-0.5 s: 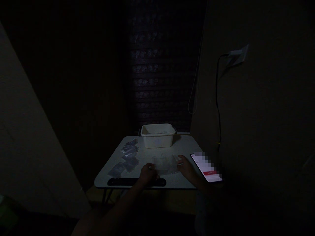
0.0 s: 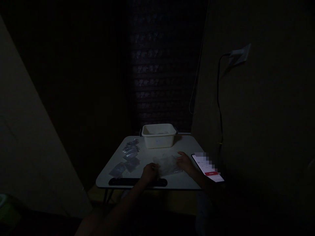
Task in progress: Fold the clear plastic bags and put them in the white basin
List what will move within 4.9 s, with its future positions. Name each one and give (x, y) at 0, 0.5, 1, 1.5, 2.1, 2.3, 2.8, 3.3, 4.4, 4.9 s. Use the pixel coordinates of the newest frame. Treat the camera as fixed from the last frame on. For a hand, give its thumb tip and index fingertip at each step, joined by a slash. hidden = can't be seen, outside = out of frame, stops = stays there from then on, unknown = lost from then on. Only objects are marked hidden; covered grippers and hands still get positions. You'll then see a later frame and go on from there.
clear plastic bag: (167, 165) (168, 165) (168, 165) (167, 165) (168, 164) (167, 165) (168, 164) hidden (168, 165) (174, 162)
left hand: (157, 171)/(158, 168) (156, 170)/(157, 167) (166, 172)/(165, 164) (164, 172)/(160, 164) (169, 170)/(162, 161) (166, 169)/(160, 161) (166, 166)/(164, 159) unknown
right hand: (178, 163)/(177, 153) (182, 165)/(179, 157) (172, 169)/(171, 161) (173, 168)/(172, 161) (171, 168)/(171, 160) stops

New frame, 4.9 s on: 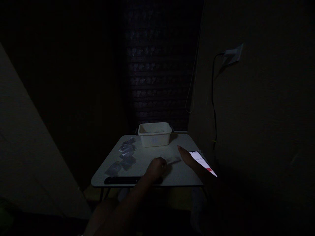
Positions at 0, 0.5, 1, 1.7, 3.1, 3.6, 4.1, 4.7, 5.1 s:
clear plastic bag: (169, 161) (158, 160) (159, 163) (158, 161) (162, 163) (163, 166) stops
left hand: (166, 167)/(167, 169) (148, 152)/(150, 156) (154, 159)/(153, 162) (153, 160)/(155, 158) (151, 162)/(154, 160) (151, 161)/(152, 162) (158, 172)/(156, 163) (158, 173)/(155, 163) (157, 175)/(155, 164)
right hand: (178, 147)/(175, 147) (169, 153)/(163, 158) (171, 159)/(167, 160) (171, 159)/(168, 156) (173, 160)/(172, 158) (175, 160)/(172, 156) (177, 157)/(174, 158) (178, 160)/(177, 161) (177, 159)/(176, 160)

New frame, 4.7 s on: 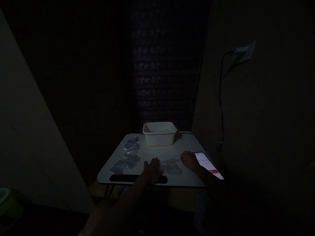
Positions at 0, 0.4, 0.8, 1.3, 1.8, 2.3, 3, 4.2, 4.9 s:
right hand: (183, 160)/(181, 161) (181, 158)/(180, 160) (171, 160)/(166, 153) (165, 170)/(164, 161) (173, 167)/(173, 159) (180, 162)/(180, 156) (168, 170)/(166, 161) (175, 161)/(176, 155) (178, 160)/(177, 159)

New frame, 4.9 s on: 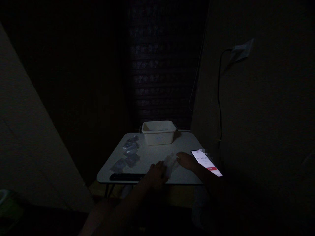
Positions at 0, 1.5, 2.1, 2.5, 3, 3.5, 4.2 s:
clear plastic bag: (170, 165) (170, 161) (168, 161) (167, 164) (168, 167) (166, 170) hidden
left hand: (168, 178)/(167, 167) (164, 159)/(165, 160) (163, 161)/(164, 160) (160, 162)/(164, 160) (168, 174)/(163, 160) (172, 188)/(168, 165) (169, 187)/(168, 166)
right hand: (177, 158)/(177, 158) (173, 162)/(171, 159) (172, 162)/(172, 161) (174, 162)/(170, 157) (171, 163)/(168, 157) (166, 175)/(163, 164) (166, 175)/(163, 165)

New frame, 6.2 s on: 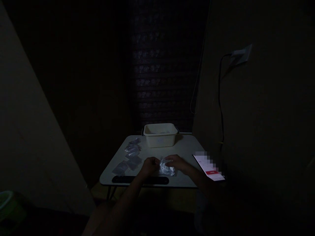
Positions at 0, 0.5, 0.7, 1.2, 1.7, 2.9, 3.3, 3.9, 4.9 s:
clear plastic bag: (167, 167) (173, 169) (175, 168) (177, 157) (171, 130) (166, 134) (166, 132) hidden hidden
clear plastic bag: (134, 163) (134, 163) (134, 163) (134, 163) (134, 163) (134, 163) (134, 163) (136, 163) (161, 157)
left hand: (158, 166)/(159, 164) (162, 165)/(166, 164) (164, 163)/(167, 161) (155, 145)/(159, 136) (153, 143)/(156, 143) (153, 144)/(156, 137) (149, 145)/(149, 135) (140, 162)/(137, 167) (156, 148)/(157, 149)
right hand: (166, 165)/(164, 161) (171, 166)/(171, 168) (173, 165)/(172, 167) (178, 153)/(177, 155) (173, 128)/(173, 130) (171, 130)/(168, 131) (175, 128)/(172, 129) (175, 149)/(170, 149) (167, 157)/(164, 156)

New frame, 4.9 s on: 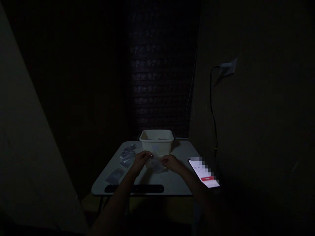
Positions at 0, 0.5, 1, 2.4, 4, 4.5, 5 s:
clear plastic bag: (156, 164) (157, 164) (156, 161) (156, 171) (156, 170) (160, 171) (162, 174)
left hand: (151, 154)/(152, 156) (149, 155)/(149, 156) (144, 153)/(144, 154) (142, 154)/(141, 152) unknown
right hand: (162, 164)/(159, 163) (165, 162)/(162, 163) (169, 162)/(166, 162) (171, 159)/(166, 154) (177, 168)/(177, 168) (175, 172)/(175, 170) (173, 170)/(170, 167)

